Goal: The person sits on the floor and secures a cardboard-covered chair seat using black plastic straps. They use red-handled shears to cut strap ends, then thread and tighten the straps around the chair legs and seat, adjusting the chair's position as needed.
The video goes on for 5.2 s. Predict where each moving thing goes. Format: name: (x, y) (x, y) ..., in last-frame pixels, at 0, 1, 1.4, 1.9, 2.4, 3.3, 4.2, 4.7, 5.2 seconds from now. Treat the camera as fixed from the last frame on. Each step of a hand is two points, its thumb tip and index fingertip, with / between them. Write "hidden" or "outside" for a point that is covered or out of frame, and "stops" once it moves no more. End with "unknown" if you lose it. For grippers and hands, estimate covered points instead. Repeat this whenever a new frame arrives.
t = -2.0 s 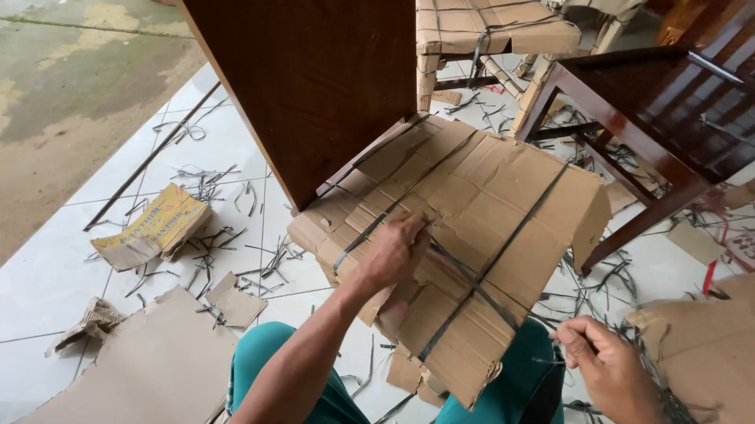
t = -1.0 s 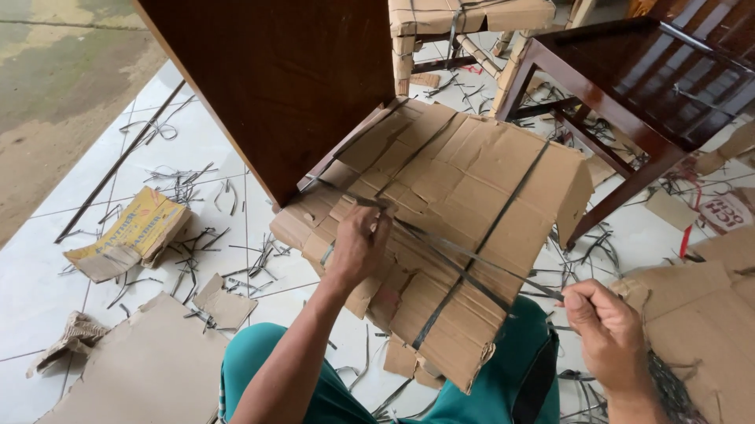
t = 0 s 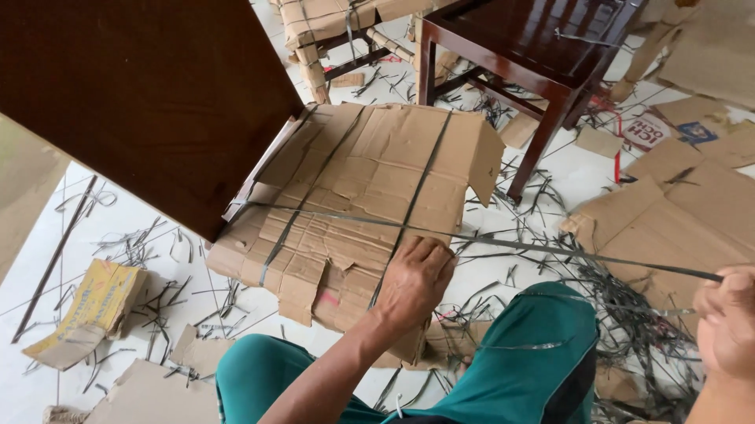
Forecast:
black plastic strap: (454, 237) (404, 241) (417, 239) (411, 240) (404, 237) (398, 238) stops
red-handled shears: hidden outside outside outside (646, 386) (532, 315) (546, 349) (510, 299) (497, 251)
left hand: (457, 257)/(450, 259) (473, 252)/(469, 266) (478, 247)/(477, 257) (480, 245)/(477, 255) (483, 243)/(478, 256) (479, 244)/(474, 260) (481, 246)/(478, 261) (480, 246)/(475, 260) (474, 244)/(474, 258)
right hand: (738, 278)/(720, 277) (696, 317)/(685, 314) outside outside (646, 421)/(662, 402) (553, 300)/(497, 279) (560, 330)/(515, 302) (513, 274)/(507, 236) (499, 270)/(497, 236)

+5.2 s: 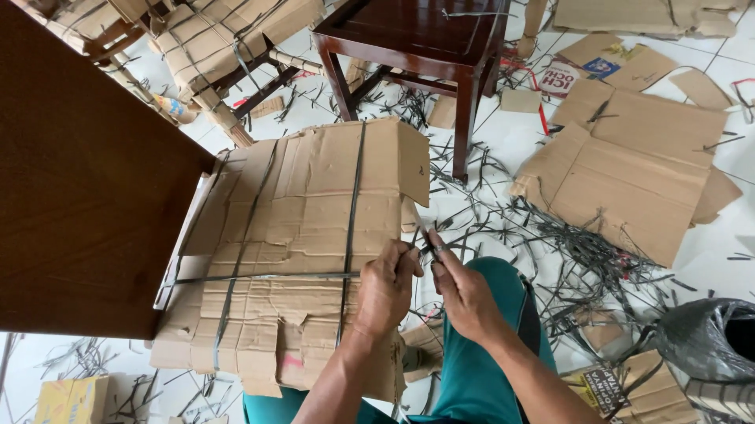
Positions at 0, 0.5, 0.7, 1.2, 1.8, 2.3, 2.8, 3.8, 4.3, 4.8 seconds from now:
black plastic strap: (336, 276) (337, 275) (338, 275) (334, 276) (332, 276) (323, 269) (322, 274) (308, 282) (305, 287) (317, 284)
red-handled shears: (434, 253) (435, 264) (431, 263) (430, 258) (447, 291) (436, 297) (420, 313) stops
left hand: (413, 251)/(417, 265) (427, 265)/(428, 237) (429, 264)/(431, 248) (421, 264)/(429, 257) (407, 252)/(416, 254) (393, 243)/(404, 248) (403, 247)/(410, 254) (364, 261)/(356, 237) (352, 264)/(351, 239) (210, 277)/(210, 270)
right hand: (443, 269)/(433, 235) (430, 277)/(442, 228) (432, 282)/(435, 232) (431, 269)/(433, 231) (439, 286)/(443, 284) (423, 277)/(425, 267) (401, 267)/(401, 267) (386, 263)/(382, 260) (395, 257)/(388, 258) (370, 268)/(373, 274)

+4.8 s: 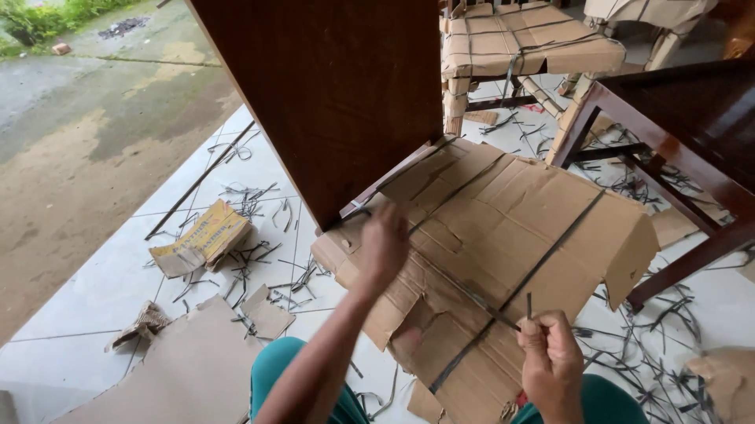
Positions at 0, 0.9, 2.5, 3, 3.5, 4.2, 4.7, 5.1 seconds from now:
black plastic strap: (472, 297) (465, 287) (462, 283) (459, 280) (461, 283) (459, 283) (462, 286) (456, 281)
left hand: (396, 225)/(401, 221) (370, 219)/(360, 218) (368, 218)/(366, 219) (354, 213)/(359, 219) (357, 228)/(360, 211) (360, 216)/(356, 223) (352, 223)/(355, 226) (350, 224)/(345, 225)
right hand: (530, 324)/(525, 329) (530, 322)/(524, 329) (534, 317)/(530, 322) (543, 319)/(538, 321) (537, 319)/(532, 321) (535, 319)/(531, 321) (541, 320)/(536, 320) (533, 318)/(529, 320)

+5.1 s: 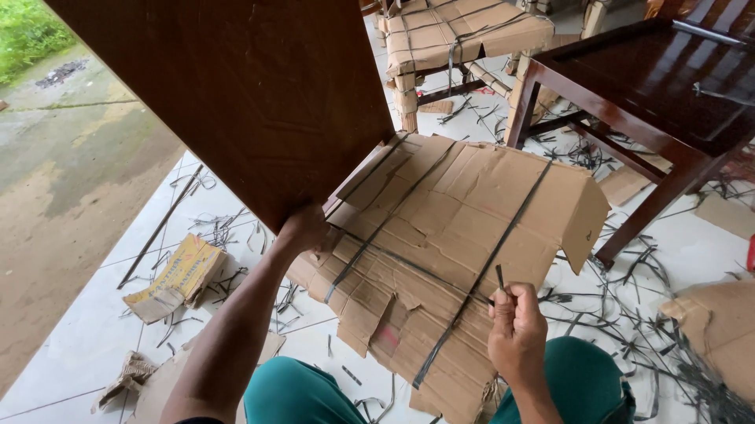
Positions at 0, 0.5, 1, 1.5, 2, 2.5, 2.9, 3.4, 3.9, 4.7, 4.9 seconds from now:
black plastic strap: (427, 273) (424, 253) (422, 250) (430, 230) (419, 219) (418, 217) (420, 217) (418, 217) (430, 280) (414, 272) (413, 272)
left hand: (318, 236)/(313, 238) (317, 221)/(322, 224) (326, 215)/(323, 217) (329, 224)/(336, 220) (311, 219)/(320, 208) (317, 217)/(325, 206) (315, 217)/(326, 208) (320, 214)/(320, 198) (375, 253)/(380, 246) (462, 296)/(464, 290) (459, 301)/(462, 302)
right hand: (501, 296)/(498, 298) (490, 295)/(481, 291) (493, 294)/(484, 296) (494, 294)/(486, 298) (492, 296)/(485, 299) (492, 296)/(486, 301) (491, 296)/(485, 300) (489, 297)/(486, 301) (492, 298)/(492, 305) (488, 291)/(482, 294) (484, 288)/(472, 283)

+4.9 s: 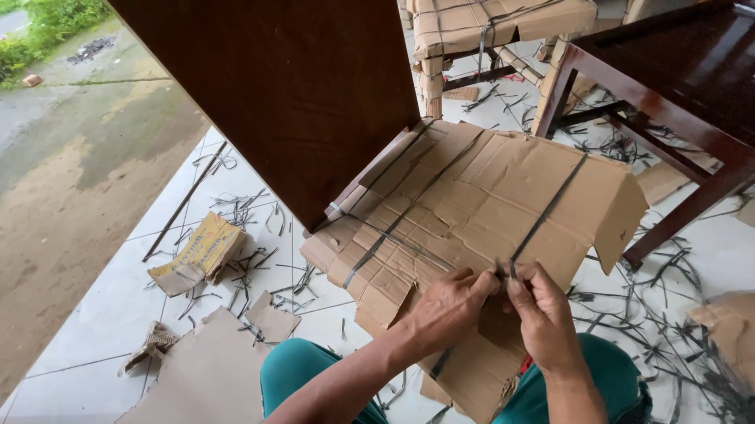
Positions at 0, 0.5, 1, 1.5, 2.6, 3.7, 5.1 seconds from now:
black plastic strap: (436, 260) (436, 260) (450, 268) (441, 271) (438, 261) (432, 262) (441, 271)
left hand: (484, 293)/(487, 294) (487, 298)/(485, 304) (393, 234)/(368, 247) (389, 244)/(372, 250) (387, 228)/(392, 231) (365, 228)/(383, 233) (506, 343)/(500, 351)
right hand: (511, 282)/(497, 275) (508, 277)/(506, 286) (508, 283)/(505, 292) (498, 286)/(499, 302) (493, 288)/(495, 302) (486, 289)/(482, 297) (491, 298)/(495, 303)

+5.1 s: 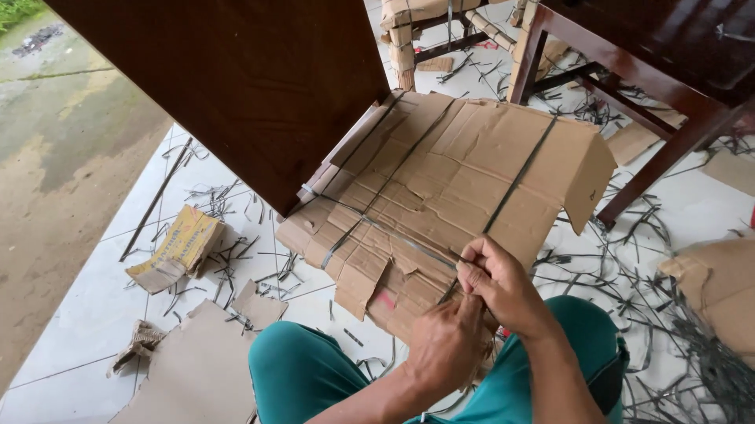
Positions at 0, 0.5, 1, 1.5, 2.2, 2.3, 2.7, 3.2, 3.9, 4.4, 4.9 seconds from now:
black plastic strap: (413, 243) (416, 241) (401, 233) (400, 228) (401, 234) (406, 240) (405, 235) (399, 233) (404, 242) (399, 234) (400, 234)
left hand: (480, 307)/(475, 315) (442, 289)/(437, 276) (456, 270)/(454, 280) (447, 264)/(441, 270) (485, 260)/(472, 278) (486, 273)/(488, 283) (494, 277)/(490, 279) (476, 291)/(470, 288) (485, 273)/(484, 274) (459, 273)/(462, 259) (461, 264)/(464, 245)
right hand: (463, 264)/(467, 269) (481, 262)/(482, 255) (471, 279)/(469, 264) (477, 253)/(471, 256) (550, 269)/(542, 270) (538, 258)/(537, 266) (505, 249)/(490, 265) (451, 242)/(446, 256) (497, 275)/(502, 286) (491, 291)/(492, 284) (500, 294)/(482, 290)

